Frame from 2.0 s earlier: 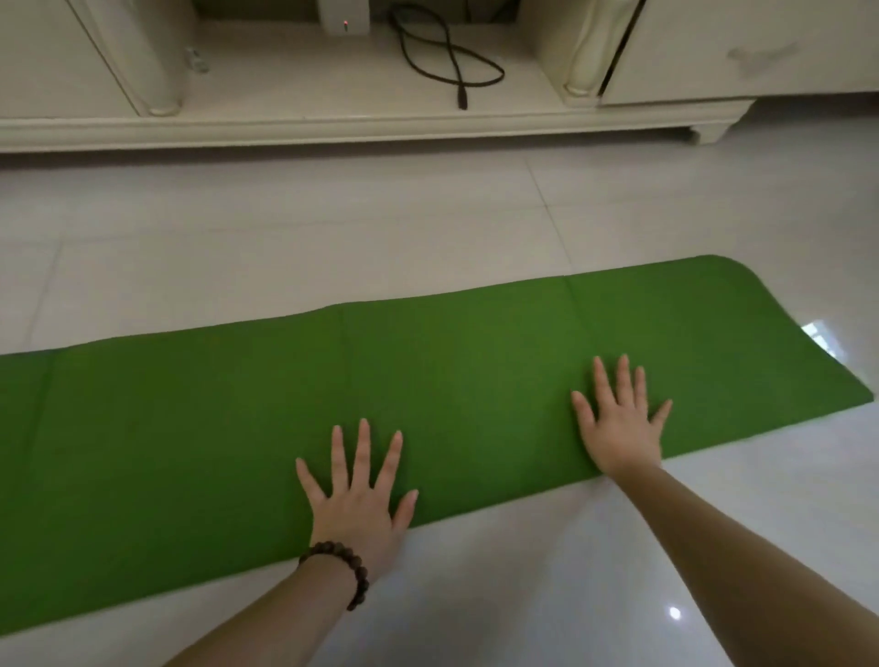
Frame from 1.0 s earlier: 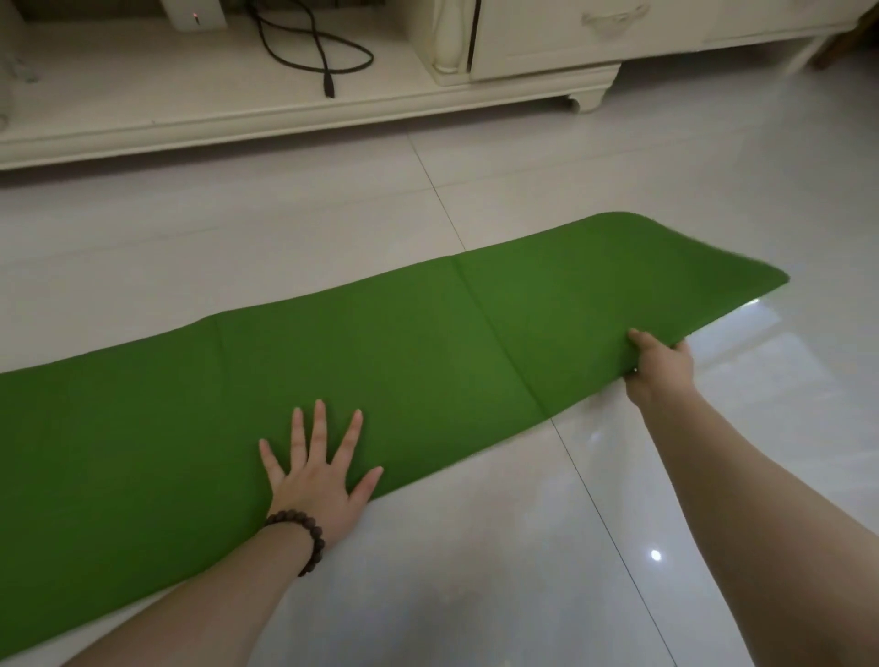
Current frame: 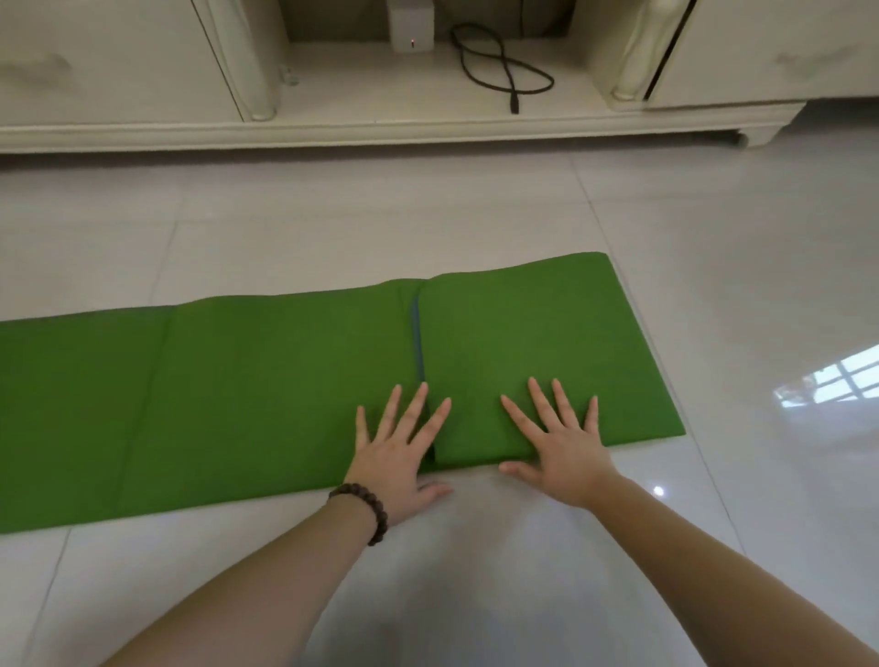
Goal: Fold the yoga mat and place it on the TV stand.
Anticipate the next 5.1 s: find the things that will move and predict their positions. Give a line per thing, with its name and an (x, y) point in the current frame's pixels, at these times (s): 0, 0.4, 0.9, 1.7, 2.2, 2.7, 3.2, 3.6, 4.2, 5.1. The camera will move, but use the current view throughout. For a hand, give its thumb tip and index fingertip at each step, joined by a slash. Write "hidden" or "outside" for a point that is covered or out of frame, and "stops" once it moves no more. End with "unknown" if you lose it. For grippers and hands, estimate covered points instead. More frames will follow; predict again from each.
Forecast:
green yoga mat: (357, 385) (354, 385) (342, 374) (143, 378) (72, 379) (76, 403) (71, 395) (203, 343) (254, 360) (235, 321)
left hand: (456, 481)/(445, 397) (465, 468)/(466, 408) (391, 426)/(458, 384) outside outside outside outside (29, 439)/(24, 366) (73, 479)/(88, 427) (9, 367)/(37, 308)
right hand: (499, 461)/(505, 392) (494, 459)/(500, 412) (524, 443)/(501, 382) (180, 299)/(131, 230) outside outside (41, 461)/outside (223, 409)/(153, 354) (178, 468)/(159, 398) (202, 394)/(193, 327)

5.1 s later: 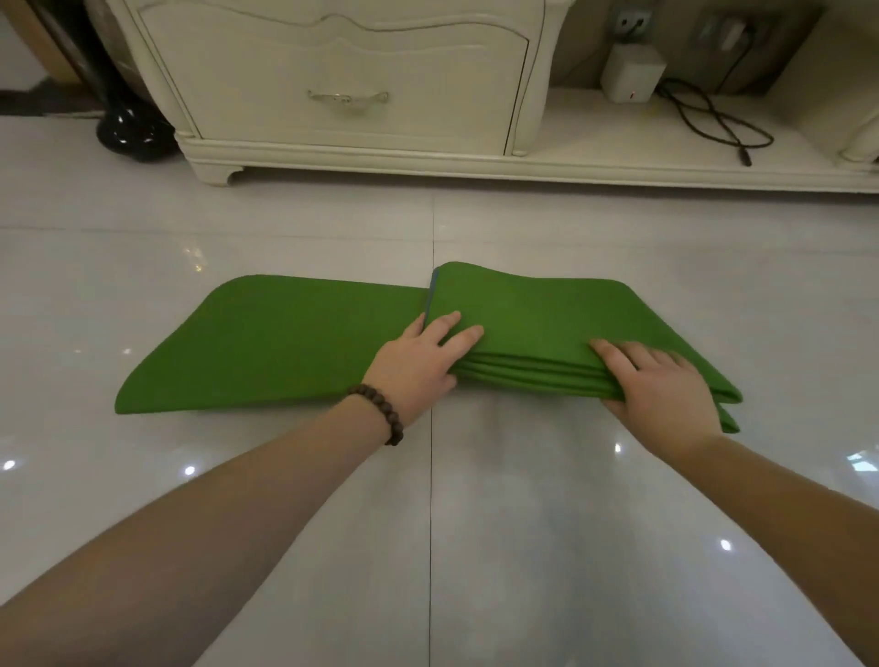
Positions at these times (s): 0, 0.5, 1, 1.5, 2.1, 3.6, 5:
green yoga mat: (474, 341) (697, 20) (515, 191) (449, 379) (434, 384) (457, 284) (407, 364)
left hand: (451, 371)/(477, 323) (565, 18)/outside (370, 234)/(380, 161) (312, 428)/(351, 364) (354, 498)/(378, 422) (373, 278)/(360, 222) (359, 378)/(335, 335)
right hand: (602, 411)/(599, 351) outside (585, 221)/(581, 132) (484, 484)/(470, 413) (465, 511)/(462, 441) (540, 293)/(554, 228) (362, 344)/(361, 325)

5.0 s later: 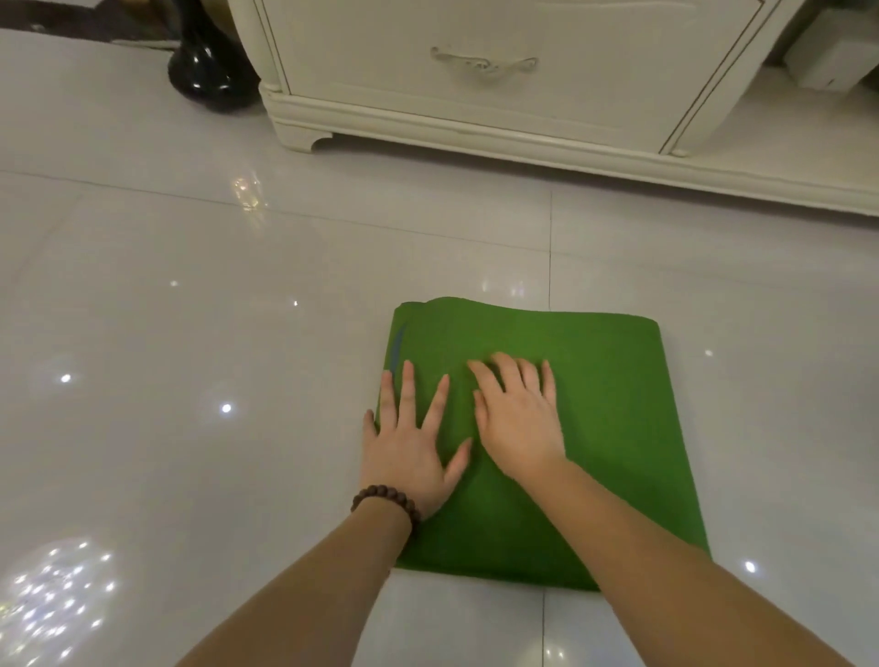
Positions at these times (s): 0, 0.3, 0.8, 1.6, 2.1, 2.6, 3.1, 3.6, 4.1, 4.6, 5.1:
green yoga mat: (543, 433) (543, 433) (543, 433) (535, 446) (578, 470) hidden hidden hidden hidden hidden hidden
left hand: (470, 437)/(443, 374) (471, 434)/(443, 374) (471, 435)/(444, 374) (463, 429)/(424, 369) (487, 459)/(432, 380) unknown
right hand: (477, 392)/(472, 360) (425, 348)/(421, 312) (591, 376)/(607, 338) (624, 452)/(679, 410) (677, 456)/(724, 389) outside unknown

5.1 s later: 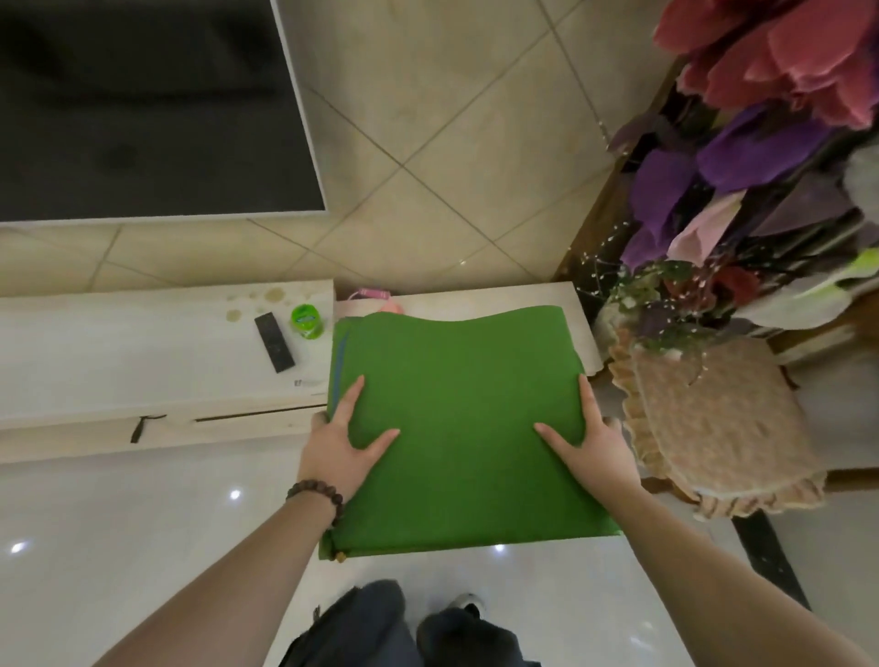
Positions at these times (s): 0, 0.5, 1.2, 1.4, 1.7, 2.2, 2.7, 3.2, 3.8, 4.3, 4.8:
green yoga mat: (463, 429) (473, 340) (475, 322) (476, 322) (490, 320) stops
left hand: (398, 425)/(360, 370) (432, 344)/(403, 305) (454, 344)/(429, 316) (455, 343)/(429, 317) (467, 341)/(445, 314) (461, 340)/(438, 323) (463, 332)/(441, 318) (456, 308)/(437, 291) (469, 342)/(448, 327) (467, 349)/(447, 332) (461, 315)/(441, 298)
right hand: (535, 423)/(584, 370) (524, 342)/(557, 307) (505, 331)/(526, 305) (508, 334)/(530, 307) (524, 335)/(544, 309) (462, 350)/(467, 337) (512, 326)/(524, 317) (490, 293)/(499, 275) (523, 341)/(537, 323) (522, 345)/(536, 328) (526, 304)/(534, 296)

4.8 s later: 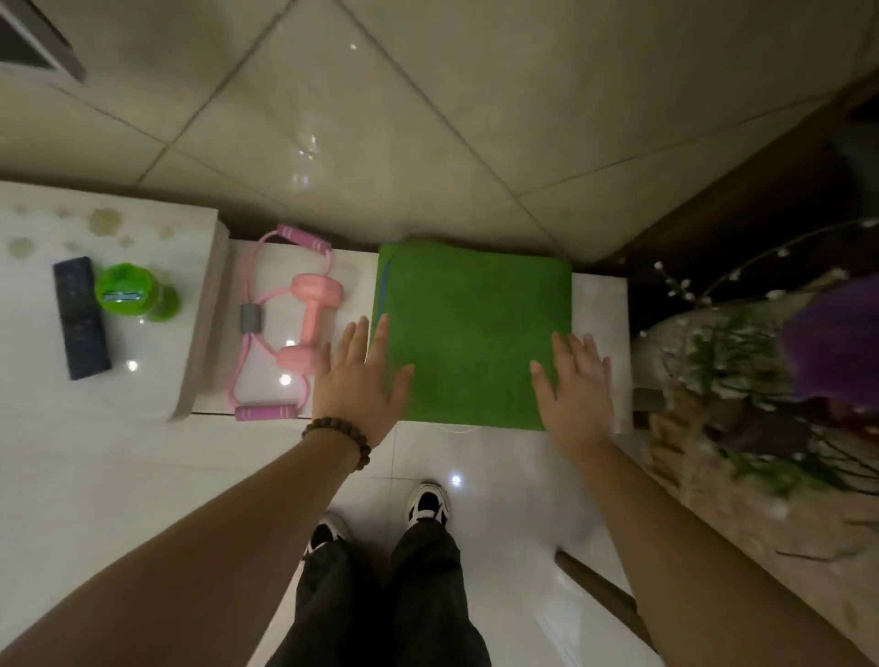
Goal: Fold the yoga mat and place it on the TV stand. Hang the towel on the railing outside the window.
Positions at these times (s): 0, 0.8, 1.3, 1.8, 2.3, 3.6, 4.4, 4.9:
left hand: (408, 362)/(382, 313) outside unknown
right hand: (538, 363)/(559, 334) (191, 557)/(217, 468) outside unknown

